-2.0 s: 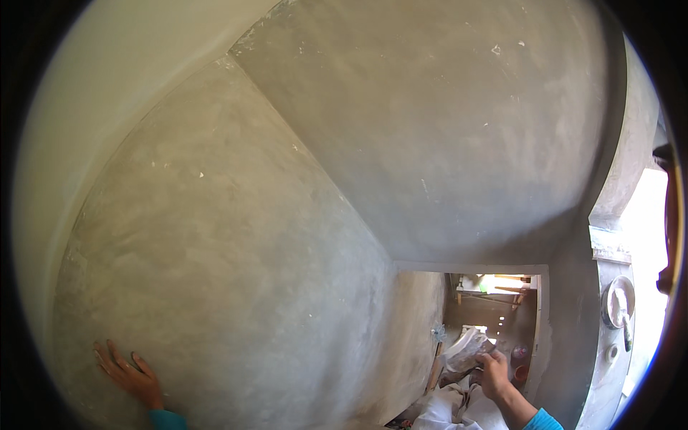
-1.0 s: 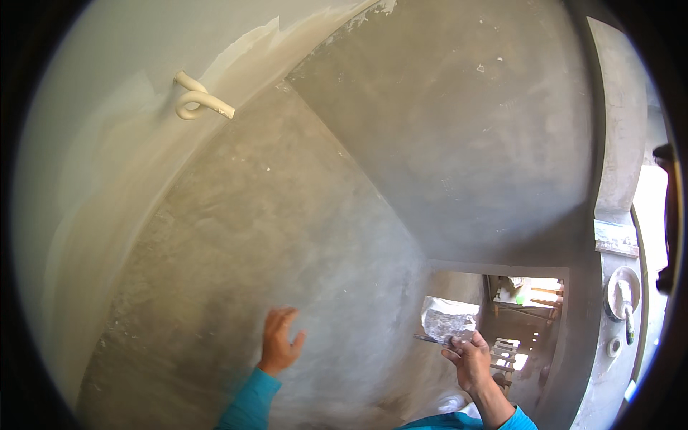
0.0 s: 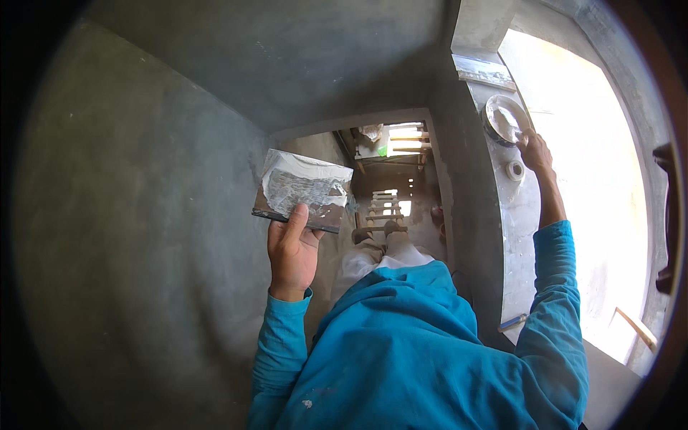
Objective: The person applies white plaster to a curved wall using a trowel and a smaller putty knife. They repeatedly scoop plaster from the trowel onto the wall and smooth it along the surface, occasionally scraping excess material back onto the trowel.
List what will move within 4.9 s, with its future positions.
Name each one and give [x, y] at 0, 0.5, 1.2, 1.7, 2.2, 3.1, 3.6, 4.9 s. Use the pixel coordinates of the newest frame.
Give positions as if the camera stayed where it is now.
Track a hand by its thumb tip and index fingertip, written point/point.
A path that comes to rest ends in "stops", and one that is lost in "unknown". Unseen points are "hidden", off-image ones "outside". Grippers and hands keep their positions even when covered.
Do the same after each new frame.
wide rectangular metal plaster scraper: [303, 191] [300, 188] [298, 190] [312, 196] [311, 247] [305, 251] [313, 247] [329, 247]
small putty knife with black handle: [516, 131] [438, 163] [363, 188] [345, 182] [355, 223] [414, 207] [354, 203] [387, 171]
left hand: [298, 206]/[301, 184] [302, 205]/[300, 180] [308, 207]/[298, 181] [318, 216]/[318, 194] [289, 238]/[293, 199] [287, 255]/[293, 214] [293, 237]/[310, 216] [327, 254]/[320, 233]
right hand: [519, 142]/[524, 134] [469, 189]/[463, 158] [403, 225]/[373, 192] [398, 200]/[352, 177] [397, 215]/[374, 221] [426, 209]/[425, 217] [382, 214]/[358, 191] [404, 201]/[392, 166]

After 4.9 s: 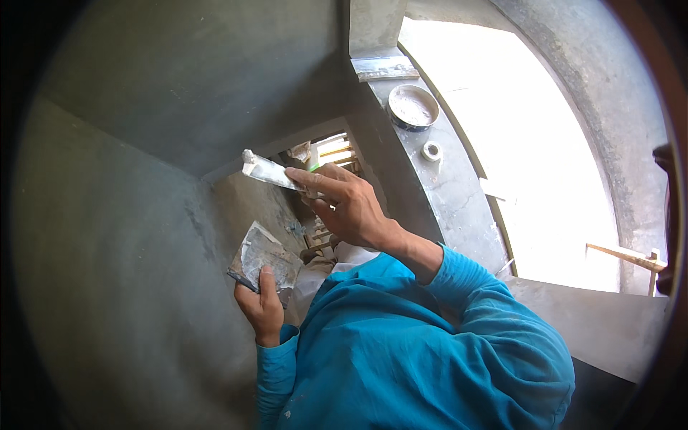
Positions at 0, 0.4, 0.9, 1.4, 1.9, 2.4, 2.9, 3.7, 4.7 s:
wide rectangular metal plaster scraper: [265, 262] [248, 273] [251, 271] [259, 241] [249, 232] [318, 211] [492, 187] [446, 217] [443, 201]
small putty knife with black handle: [285, 177] [409, 131] [403, 168] [301, 262] [283, 255] [334, 231] [394, 210] [435, 214] [438, 218]
left hand: [265, 269]/[255, 253] [242, 274]/[234, 266] [243, 272]/[233, 261] [256, 247]/[251, 237] [247, 296]/[242, 265] [321, 243]/[325, 221] [392, 214]/[401, 206] [439, 223]/[440, 220] [443, 227]/[441, 221]
right hand: [317, 202]/[294, 174] [404, 139]/[400, 135] [398, 175]/[392, 174] [297, 265]/[284, 258] [274, 242]/[261, 245] [338, 227]/[323, 220] [498, 204]/[499, 192] [451, 223]/[449, 221] [451, 210]/[450, 210]

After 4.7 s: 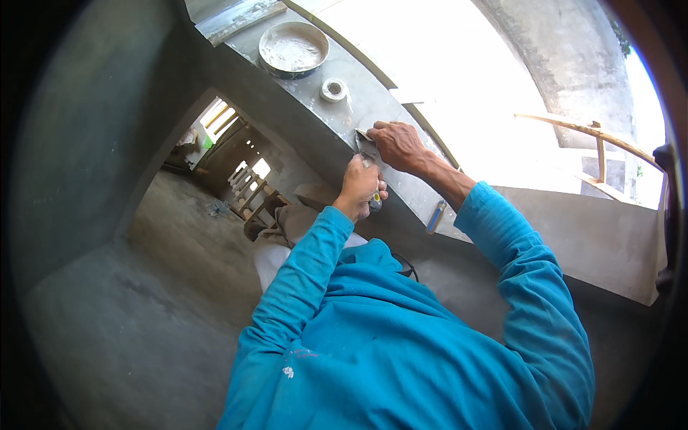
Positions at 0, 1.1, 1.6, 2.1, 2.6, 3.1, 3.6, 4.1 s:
wide rectangular metal plaster scraper: [365, 138] [402, 115] [368, 140] [368, 138] [363, 136] [380, 135] [366, 156] [370, 154]
left hand: [379, 170]/[374, 162] [375, 155]/[373, 154] [376, 164]/[373, 156] stops
right hand: [380, 145]/[377, 144] [413, 124]/[406, 121] [384, 150]/[376, 144] [383, 142]/[371, 137] [375, 138]/[368, 135] [391, 138]/[383, 135] [382, 161]/[379, 159] [386, 165]/[379, 160]

